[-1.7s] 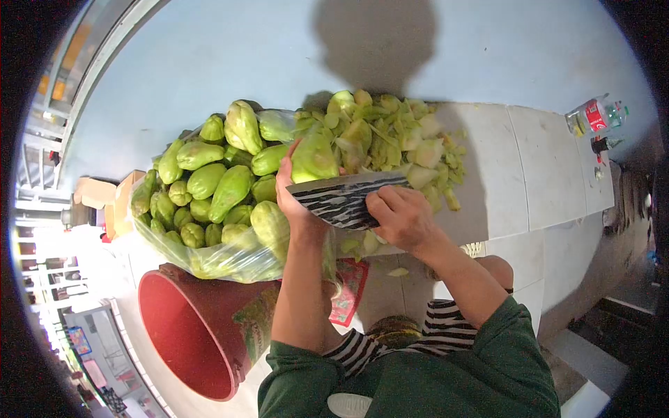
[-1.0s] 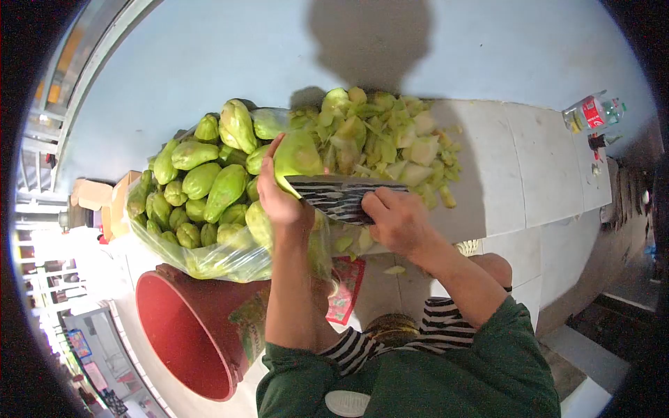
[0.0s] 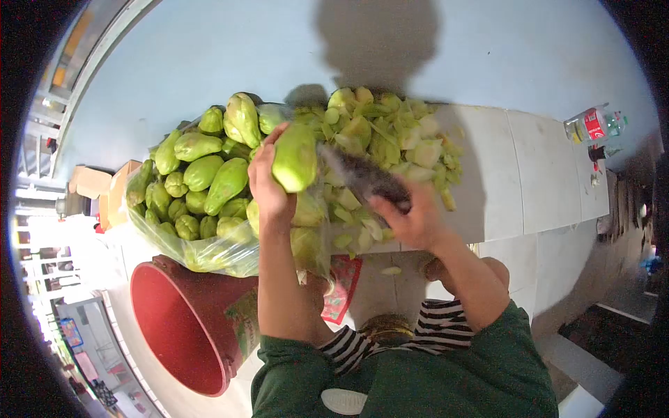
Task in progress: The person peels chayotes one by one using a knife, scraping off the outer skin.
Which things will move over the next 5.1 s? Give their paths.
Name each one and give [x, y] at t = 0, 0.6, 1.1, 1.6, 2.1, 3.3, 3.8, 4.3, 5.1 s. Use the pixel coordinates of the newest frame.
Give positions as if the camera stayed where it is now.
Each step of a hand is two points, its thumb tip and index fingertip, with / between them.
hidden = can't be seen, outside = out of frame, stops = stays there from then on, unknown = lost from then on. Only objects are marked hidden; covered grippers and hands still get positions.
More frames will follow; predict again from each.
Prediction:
green chayote: [295, 158] [322, 193] [333, 203] [296, 156] [310, 158] [314, 156] [318, 160] [323, 178] [327, 184]
broad black striped cleaver knife: [368, 182] [375, 186] [368, 190] [417, 139] [375, 161] [345, 187] [357, 176] [400, 160] [411, 157]
left hand: [265, 145]/[285, 125] [305, 170]/[341, 145] [318, 169]/[343, 155] [272, 142]/[288, 123] [280, 143]/[305, 118] [288, 148]/[306, 131] [293, 144]/[303, 127] [302, 154]/[332, 140] [309, 159]/[339, 148]
right hand: [371, 201]/[381, 193] [378, 201]/[384, 199] [368, 206]/[373, 205] [406, 155]/[408, 155] [385, 175]/[396, 174] [375, 211]/[373, 195] [370, 197]/[374, 182] [401, 171]/[413, 180] [412, 169]/[420, 176]

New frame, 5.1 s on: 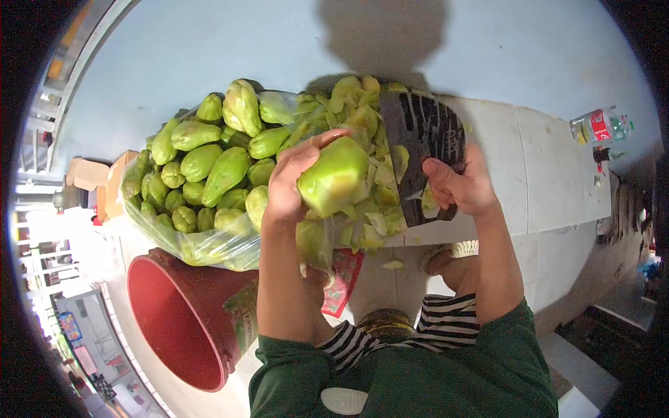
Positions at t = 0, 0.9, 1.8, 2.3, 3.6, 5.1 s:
green chayote: [333, 177] [347, 199] [348, 177] [315, 141] [331, 157] [313, 156]
broad black striped cleaver knife: [423, 150] [375, 175] [379, 163] [347, 179] [383, 155] [343, 190]
left hand: [314, 150]/[346, 138] [331, 161]/[352, 162] [322, 148]/[342, 139] [284, 135]/[304, 118] [302, 136]/[321, 122] [292, 153]/[311, 150]
right hand: [424, 163]/[432, 171] [379, 194]/[385, 186] [369, 185]/[378, 167] [373, 205]/[379, 192] [387, 175]/[391, 168] [367, 208]/[364, 194]

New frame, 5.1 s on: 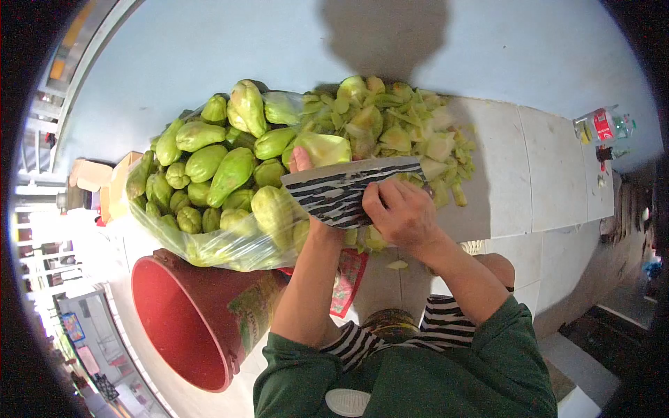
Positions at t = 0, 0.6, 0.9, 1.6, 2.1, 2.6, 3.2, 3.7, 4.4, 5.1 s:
green chayote: [320, 156] [322, 153] [324, 161] [321, 160] [334, 150] [330, 151] [328, 161] [332, 155] [325, 160] [329, 160]
broad black striped cleaver knife: [350, 190] [357, 190] [366, 175] [368, 148] [354, 189] [364, 182] [375, 147] [353, 190] [361, 179] [353, 193]
left hand: [298, 153]/[317, 150] [297, 142]/[325, 135] [292, 143]/[322, 135] [288, 141]/[322, 131] [308, 143]/[344, 140] [305, 142]/[336, 135] [301, 139]/[336, 128] [304, 141]/[340, 139] [301, 141]/[325, 131] [302, 143]/[339, 146]
right hand: [374, 208]/[372, 193] [384, 203]/[383, 193] [390, 191]/[390, 180] [401, 176]/[400, 167] [384, 206]/[379, 189] [390, 196]/[393, 188] [402, 177]/[407, 167] [384, 208]/[379, 191] [388, 197]/[390, 184] [381, 208]/[379, 197]

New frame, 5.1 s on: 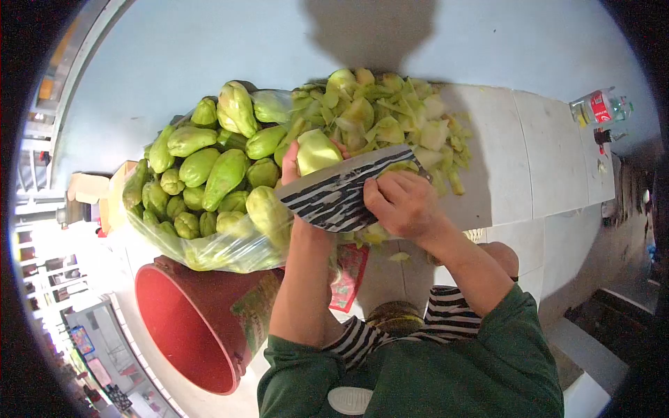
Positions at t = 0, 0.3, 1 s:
broad black striped cleaver knife: [344, 189] [355, 170] [353, 155]
left hand: [290, 142]/[328, 142] [283, 144]/[315, 136] [278, 144]/[309, 128]
right hand: [373, 203]/[371, 192] [382, 188]/[382, 177] [379, 177]/[380, 166]

